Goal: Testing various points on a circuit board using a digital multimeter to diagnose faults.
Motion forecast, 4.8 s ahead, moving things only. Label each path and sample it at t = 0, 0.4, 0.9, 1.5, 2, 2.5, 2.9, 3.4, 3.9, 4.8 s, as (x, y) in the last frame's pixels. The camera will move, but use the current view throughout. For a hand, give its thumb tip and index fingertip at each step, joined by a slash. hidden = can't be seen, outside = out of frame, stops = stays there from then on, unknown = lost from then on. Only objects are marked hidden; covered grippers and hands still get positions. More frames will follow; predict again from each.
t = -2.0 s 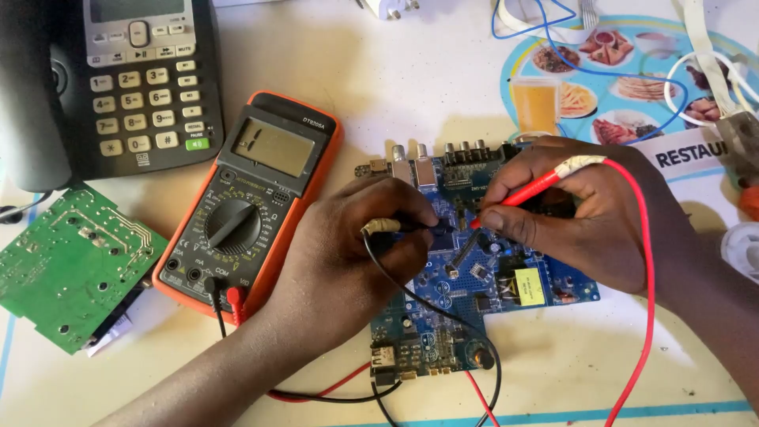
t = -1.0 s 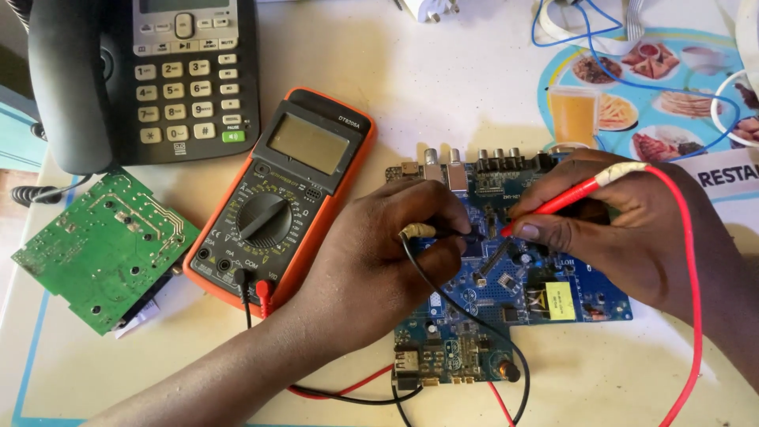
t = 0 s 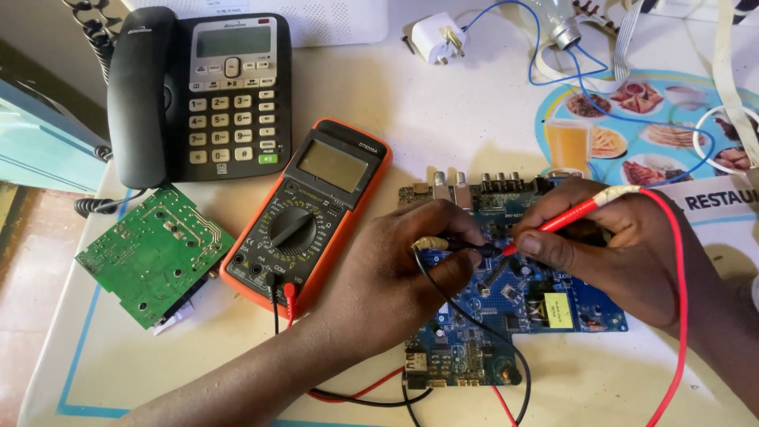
red multimeter probe: (567, 217) (602, 193) (577, 221) (572, 211) (569, 209) (566, 210) (567, 249) (587, 235) (583, 234) (618, 181)
black multimeter probe: (457, 246) (462, 244) (508, 224) (498, 214) (498, 213) (493, 214) (496, 260) (474, 212) (472, 221) (461, 224)
left hand: (478, 257)/(481, 249) (487, 254)/(485, 248) (416, 231)/(463, 198) (289, 218)/(279, 239) (287, 230)/(300, 217) (285, 228)/(305, 217) (523, 302)/(510, 254) (460, 225)/(478, 206) (460, 235)/(489, 208) (472, 208)/(509, 197)
right hand: (529, 244)/(522, 246) (559, 203)/(527, 194) (540, 236)/(520, 218) (541, 218)/(518, 210) (538, 217)/(517, 211) (536, 217)/(515, 212) (528, 260)/(503, 241) (539, 225)/(508, 232) (540, 226)/(510, 239) (579, 188)/(557, 175)

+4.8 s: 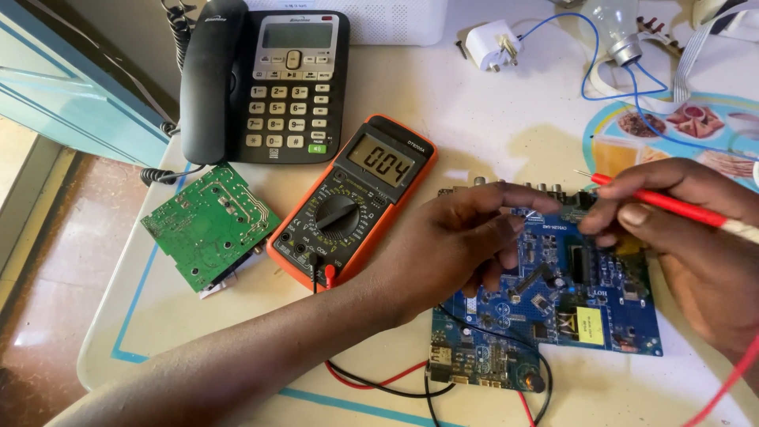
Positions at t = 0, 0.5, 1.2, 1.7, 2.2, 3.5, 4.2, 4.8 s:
blue circuit board: (534, 288) (534, 288) (534, 288) (538, 301) (536, 314) stops
red multimeter probe: (670, 205) (667, 205) (642, 220) (603, 215) (612, 217) (591, 246) (596, 243) (614, 231)
black multimeter probe: (504, 231) (479, 204) (492, 235) (497, 247) (508, 255) (508, 262) (507, 271) (507, 271)
left hand: (517, 217)/(556, 210) (469, 198)/(506, 172) (519, 226)/(518, 215) (523, 248)/(537, 231) (529, 260)/(538, 243) (533, 263)/(541, 243) (517, 269)/(538, 241) (522, 266)/(539, 240)
right hand: (627, 209)/(605, 193) (620, 202)/(595, 183) (598, 223)/(595, 200) (585, 228)/(560, 186) (589, 226)/(577, 217) (571, 255)/(561, 234) (571, 253)/(560, 235) (586, 238)/(562, 215)

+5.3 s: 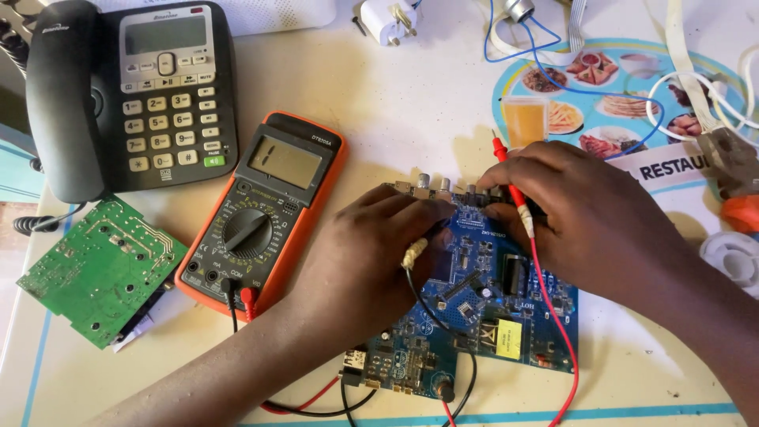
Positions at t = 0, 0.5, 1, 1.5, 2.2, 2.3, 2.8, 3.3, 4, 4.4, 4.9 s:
blue circuit board: (465, 288) (477, 212) (495, 175) (523, 139) (465, 230) (464, 231) (459, 228) (460, 210) (453, 206) stops
red multimeter probe: (512, 187) (589, 123) (622, 105) (733, 73) (536, 251) (536, 258) (563, 156) (605, 149) (526, 202) (514, 193) (516, 191)
black multimeter probe: (425, 241) (353, 184) (314, 161) (298, 165) (378, 216) (382, 220) (412, 313) (403, 293) (435, 265) (447, 267) (449, 265)
left hand: (448, 236)/(451, 216) (381, 152)/(396, 141) (355, 136)/(381, 110) (350, 137)/(378, 101) (409, 197)/(435, 172) (410, 200)/(437, 175) (399, 277)/(397, 277) (387, 242)/(400, 224) (439, 286)/(431, 271) (446, 290)/(428, 274) (443, 292)/(427, 274)
right hand: (547, 219)/(486, 183) (540, 159)/(556, 129) (578, 145)/(569, 93) (666, 118)/(693, 41) (602, 256)/(519, 285) (532, 302)/(509, 290) (535, 192)/(532, 151) (558, 144)/(562, 156) (497, 216)/(481, 206) (480, 203)/(466, 199) (479, 197)/(465, 199)

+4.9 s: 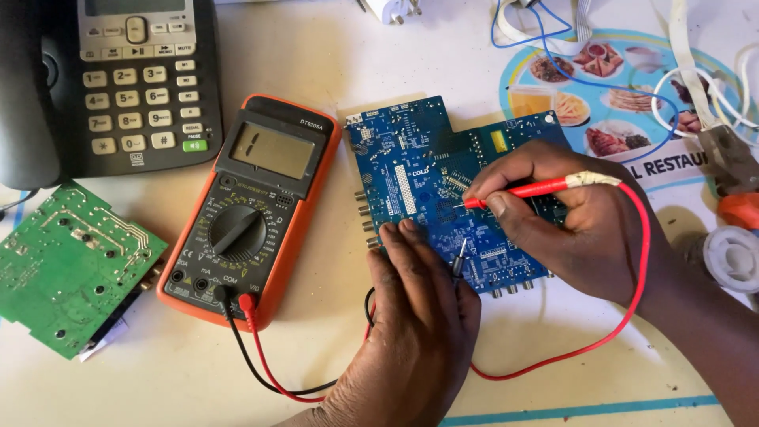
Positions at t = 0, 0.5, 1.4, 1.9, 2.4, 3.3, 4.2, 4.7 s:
red multimeter probe: (534, 190) (538, 178) (546, 184) (551, 177) (551, 175) (562, 181) (565, 178) (568, 165)
right hand: (494, 195)/(477, 196) (498, 183)/(480, 196) (508, 194)/(491, 199) (511, 187)/(494, 195) (512, 186)/(492, 193) (522, 204)/(518, 216) (520, 195)/(517, 208) (524, 182)/(513, 204)

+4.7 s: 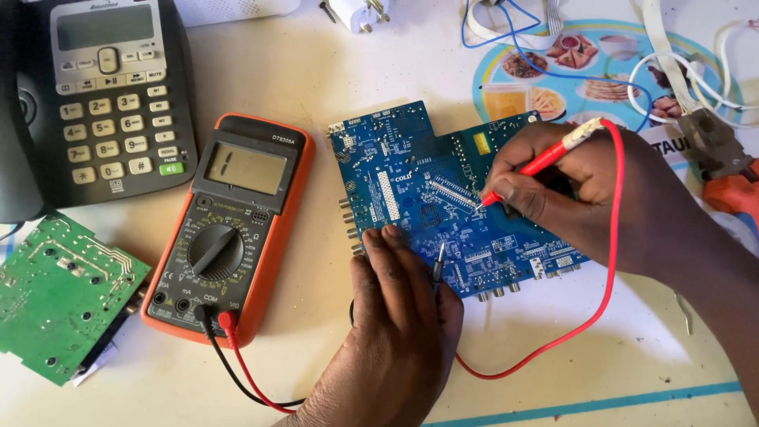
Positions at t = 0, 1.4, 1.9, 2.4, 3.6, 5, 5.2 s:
blue circuit board: (448, 206) (448, 206) (449, 205) (450, 205) (453, 207) (442, 162) (443, 161)
red multimeter probe: (540, 163) (543, 148) (544, 150) (539, 160) (544, 161) (588, 108) (570, 124)
black multimeter probe: (438, 272) (438, 271) (438, 272) (437, 272) (439, 271) (356, 188) (337, 168)
left hand: (434, 302)/(424, 281) (434, 299)/(427, 280) (441, 298)/(429, 279) (440, 298)/(426, 278) (440, 296)/(429, 276) (345, 210)/(391, 186) (336, 212)/(391, 186)
right hand: (497, 183)/(490, 205) (501, 165)/(492, 181) (501, 169)/(498, 187) (495, 169)/(484, 178) (500, 169)/(485, 186) (543, 122)/(532, 112) (544, 136)/(526, 113)

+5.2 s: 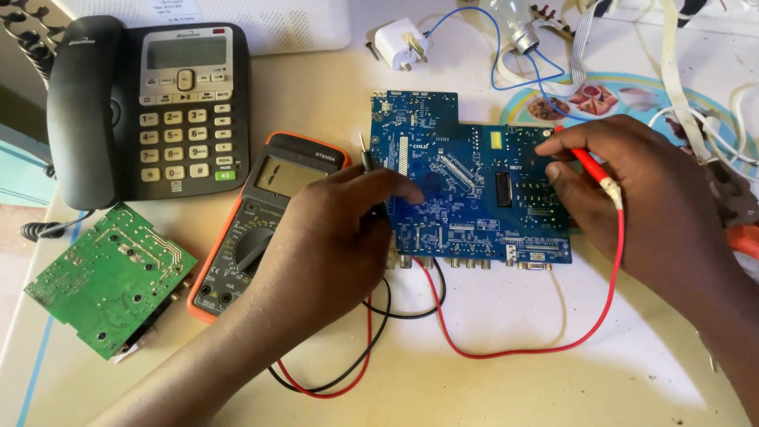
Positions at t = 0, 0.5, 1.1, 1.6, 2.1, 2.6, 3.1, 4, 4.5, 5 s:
blue circuit board: (468, 186) (451, 187) (456, 185) (453, 163) (455, 170) (456, 190) stops
red multimeter probe: (587, 163) (517, 218) (529, 214) (547, 204) (531, 215) (536, 243) (529, 245) (514, 252) stops
black multimeter probe: (374, 184) (365, 183) (361, 162) (360, 152) (392, 223) (381, 284) (433, 251) (388, 244) (403, 252) (402, 248)
left hand: (369, 223)/(420, 204) (368, 204)/(411, 166) (354, 221)/(378, 188) (341, 217)/(384, 139) (389, 244)/(460, 206) (416, 230)/(442, 253) (407, 237)/(427, 210) (382, 257)/(402, 249) (402, 262)/(406, 249) (404, 258)/(404, 248)
right hand: (562, 171)/(547, 150) (493, 277)/(475, 200) (504, 283)/(482, 205) (540, 241)/(506, 184) (522, 242)/(497, 201) (506, 250)/(486, 230) (502, 260)/(491, 241) (499, 260)/(474, 248) (499, 258)/(483, 241) (498, 260)/(480, 247)

